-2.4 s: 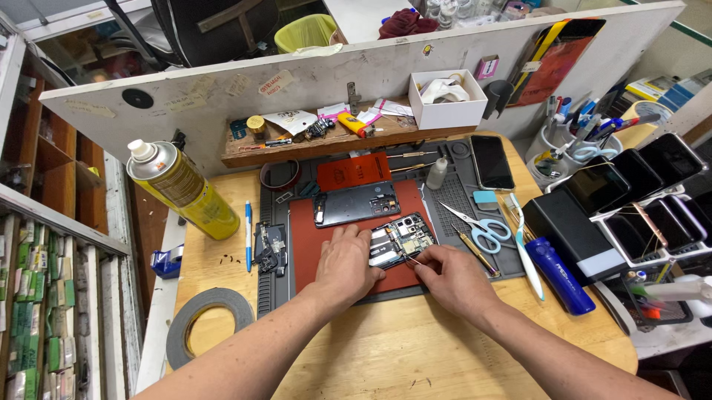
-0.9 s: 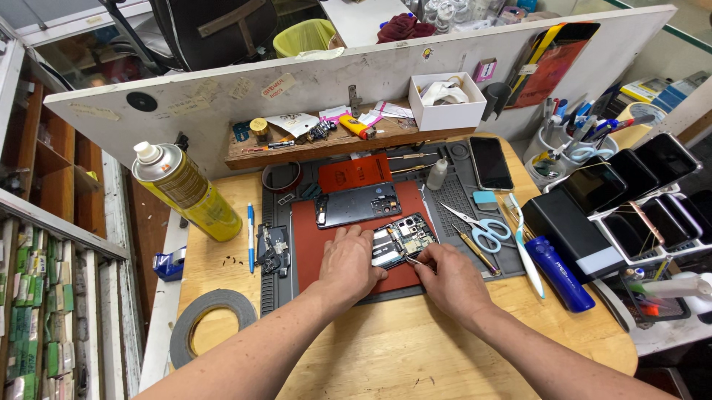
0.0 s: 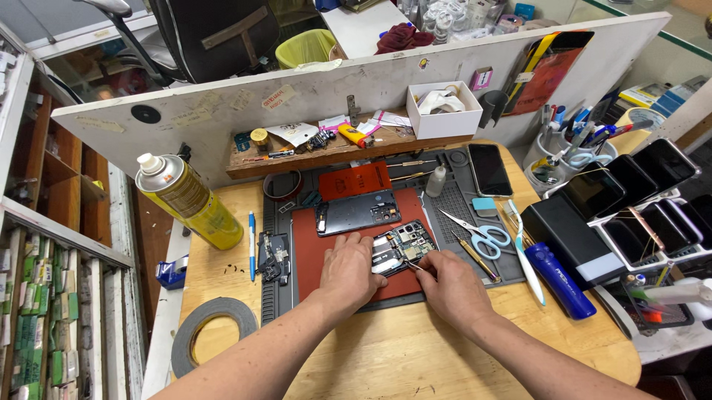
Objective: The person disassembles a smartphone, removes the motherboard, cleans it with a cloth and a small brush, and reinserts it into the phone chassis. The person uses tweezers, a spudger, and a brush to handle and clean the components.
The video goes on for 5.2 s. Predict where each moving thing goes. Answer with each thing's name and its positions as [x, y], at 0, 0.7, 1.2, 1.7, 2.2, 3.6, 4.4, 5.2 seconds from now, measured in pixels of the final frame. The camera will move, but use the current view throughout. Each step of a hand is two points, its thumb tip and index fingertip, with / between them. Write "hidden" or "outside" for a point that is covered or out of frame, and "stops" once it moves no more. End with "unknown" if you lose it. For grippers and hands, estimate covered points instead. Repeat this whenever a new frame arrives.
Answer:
metal tweezers: [415, 266] [415, 265] [417, 266] [417, 266] [416, 266] [441, 243] [440, 244] [434, 228]
left hand: [384, 285]/[371, 252] [385, 286]/[371, 249] [396, 232]/[387, 224] [391, 226]/[387, 223] [390, 238]/[393, 220] [407, 263]/[387, 237] [409, 262]/[388, 240] [411, 266]/[389, 235]
right hand: [419, 272]/[424, 271] [419, 272]/[424, 271] [422, 273]/[427, 270] [420, 271]/[426, 270] [420, 272]/[427, 270] [440, 248]/[445, 246] [443, 249]/[445, 247] [430, 236]/[433, 230]

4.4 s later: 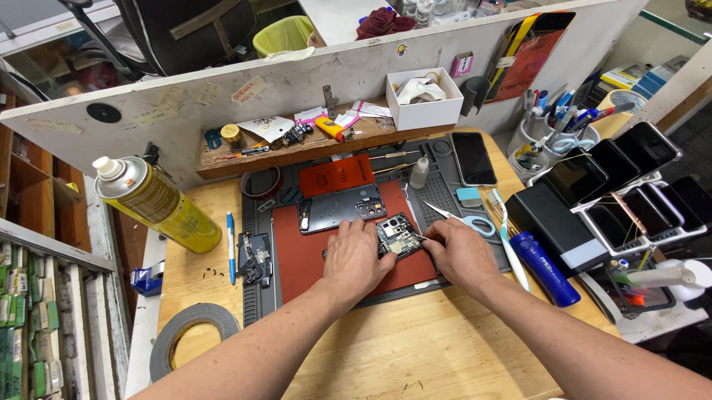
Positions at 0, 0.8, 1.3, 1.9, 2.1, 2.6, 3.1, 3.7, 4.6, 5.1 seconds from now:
opened smartphone chassis: [380, 241] [374, 244] [372, 244] [368, 246] [357, 251] [343, 257] [348, 248] [372, 244] [379, 242] [384, 243]
metal tweezers: [424, 238] [417, 222] [414, 221] [390, 192] [353, 188] [372, 186] [422, 245] [406, 261] [403, 259] [425, 255]
left hand: [393, 258]/[371, 237] [395, 262]/[371, 231] [393, 263]/[371, 244] [369, 252]/[352, 232] [341, 262]/[337, 252] [320, 264]/[321, 257] [364, 267]/[354, 237] [384, 263]/[364, 236] [397, 262]/[370, 230] [393, 259]/[371, 231]
right hand: [426, 243]/[429, 241] [414, 230]/[417, 224] [410, 230]/[408, 221] [386, 206]/[385, 195] [347, 200]/[348, 191] [365, 192]/[374, 187] [422, 252]/[422, 255] [406, 269]/[404, 267] [406, 264]/[411, 260] [427, 262]/[429, 259]

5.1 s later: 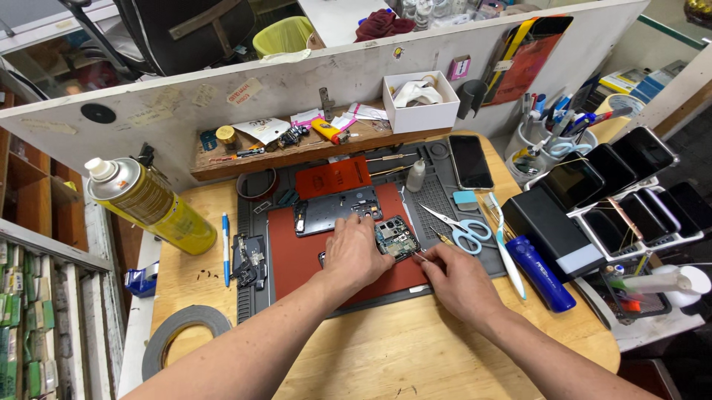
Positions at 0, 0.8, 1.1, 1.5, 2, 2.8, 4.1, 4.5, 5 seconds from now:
phone motherboard: [395, 238] [397, 238] [396, 238] [397, 237] [387, 222] [345, 207] [347, 208] stops
metal tweezers: [422, 257] [421, 252] [420, 251] [425, 251] [435, 242] [428, 246] [427, 247] hidden hidden
left hand: [389, 261]/[368, 233] [393, 266]/[374, 224] [394, 261]/[375, 228] [395, 259]/[374, 224] [393, 243]/[366, 213] [305, 207]/[367, 224] [313, 206]/[371, 225] [316, 208]/[376, 227] [305, 210]/[372, 227]
right hand: [423, 264]/[425, 261] [426, 256]/[430, 259] [426, 257]/[429, 263] [430, 256]/[433, 257] [438, 247]/[444, 246] [427, 255]/[437, 251] [426, 255]/[435, 250] [364, 240]/[383, 169] [353, 248]/[374, 165]

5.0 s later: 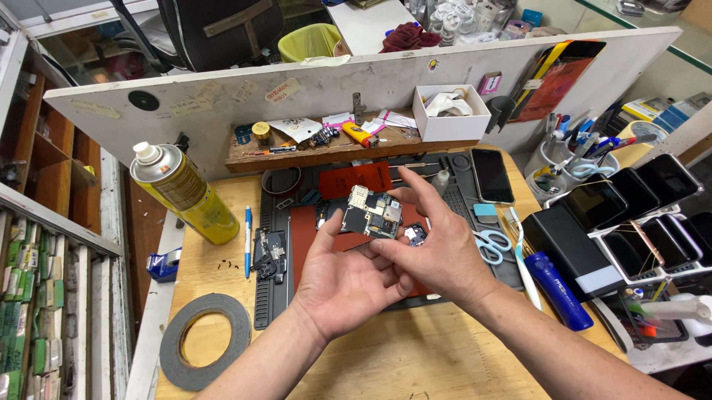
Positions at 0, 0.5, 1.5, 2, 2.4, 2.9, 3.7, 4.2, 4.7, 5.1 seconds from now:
phone motherboard: [373, 213] [366, 222] [316, 256] [287, 245] [287, 230] [290, 196] [172, 236] [159, 244] [166, 245] [168, 242]
small white cloth: [447, 104] [447, 104] [447, 104] [447, 104] [457, 110] [368, 121] [139, 161] [108, 171] [113, 166] [178, 190]
left hand: [333, 208]/[396, 230] [336, 212]/[390, 230] [291, 249]/[336, 270] [263, 234]/[307, 254] [265, 216]/[309, 239] [264, 184]/[315, 204] [132, 236]/[207, 241] [121, 241]/[194, 247] [128, 240]/[201, 246] [131, 243]/[202, 245]
right hand: [376, 249]/[404, 169] [390, 247]/[406, 183] [442, 126]/[447, 128] [510, 87]/[517, 94] [487, 117]/[519, 118] [411, 114]/[416, 123] [158, 152]/[157, 145] [128, 158]/[124, 148] [127, 157]/[122, 148] [191, 173]/[195, 167]

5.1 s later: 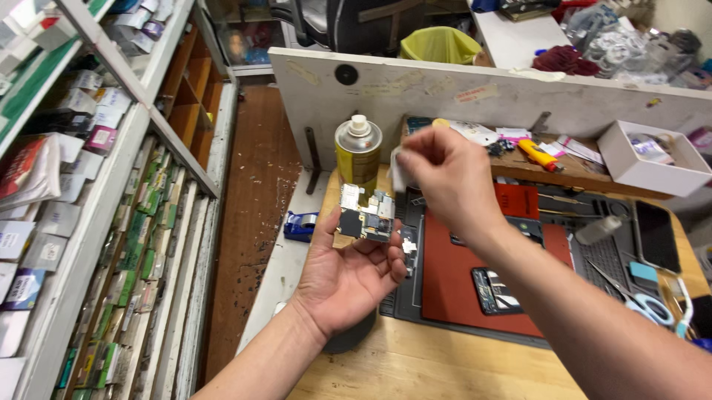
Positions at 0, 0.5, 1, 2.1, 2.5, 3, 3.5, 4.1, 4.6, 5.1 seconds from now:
phone motherboard: [366, 214] [398, 214] [392, 212] [403, 224] [436, 233] [463, 233] [455, 246] [455, 246] [456, 243] [423, 232]
small white cloth: [398, 169] [418, 209] [419, 211] [435, 277] [453, 273] stops
flat metal spudger: [613, 354] [613, 354] [613, 354] [613, 354] [613, 354] [613, 354] [613, 354] [629, 351] [659, 296] [538, 202]
left hand: [335, 207]/[394, 226] [369, 202]/[414, 229] [359, 203]/[411, 227] [380, 214]/[419, 240] [418, 217]/[452, 247] [451, 220]/[467, 251] [444, 235]/[462, 265] [446, 234]/[463, 264] [439, 225]/[472, 256] [393, 216]/[446, 245]
right hand: [401, 154]/[403, 149] [417, 208]/[419, 207] [421, 209]/[419, 205] [438, 270]/[442, 273] [572, 285]/[567, 279] [593, 366]/[592, 342] [590, 359]/[598, 349] [597, 362]/[616, 355] [612, 258]/[613, 234] [494, 198]/[474, 204]

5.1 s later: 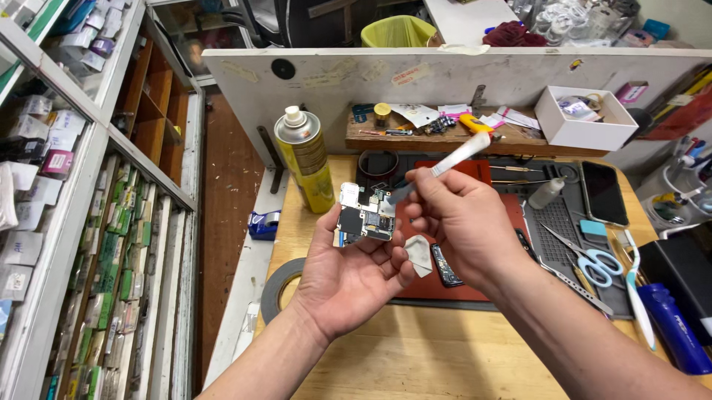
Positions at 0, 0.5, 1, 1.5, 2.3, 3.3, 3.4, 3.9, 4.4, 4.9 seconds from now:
phone motherboard: [365, 214] [354, 215] [356, 213] [356, 210] [362, 209] [376, 227] [370, 229] [339, 233] [338, 230] [304, 208]
small white cloth: [418, 254] [418, 254] [418, 254] [418, 254] [418, 254] [418, 254] [418, 254] [403, 259] [367, 217] [345, 172]
flat metal spudger: [438, 169] [408, 178] [406, 178] [407, 176] [412, 172] [568, 280] [551, 272] stops
left hand: [334, 203]/[389, 225] [325, 203]/[373, 224] [326, 200]/[375, 221] [326, 197]/[376, 219] [332, 195]/[386, 218] [349, 210]/[402, 236] [344, 213]/[391, 238] [308, 222]/[361, 247] [308, 220]/[356, 242] [272, 201]/[325, 220]
right hand: [426, 173]/[411, 182] [395, 182]/[399, 190] [393, 185]/[397, 195] [396, 185]/[400, 192] [404, 178]/[407, 188] [562, 292]/[574, 299] [540, 273]/[548, 272] [410, 253]/[410, 250] [377, 221]/[372, 213] [352, 166]/[354, 164]

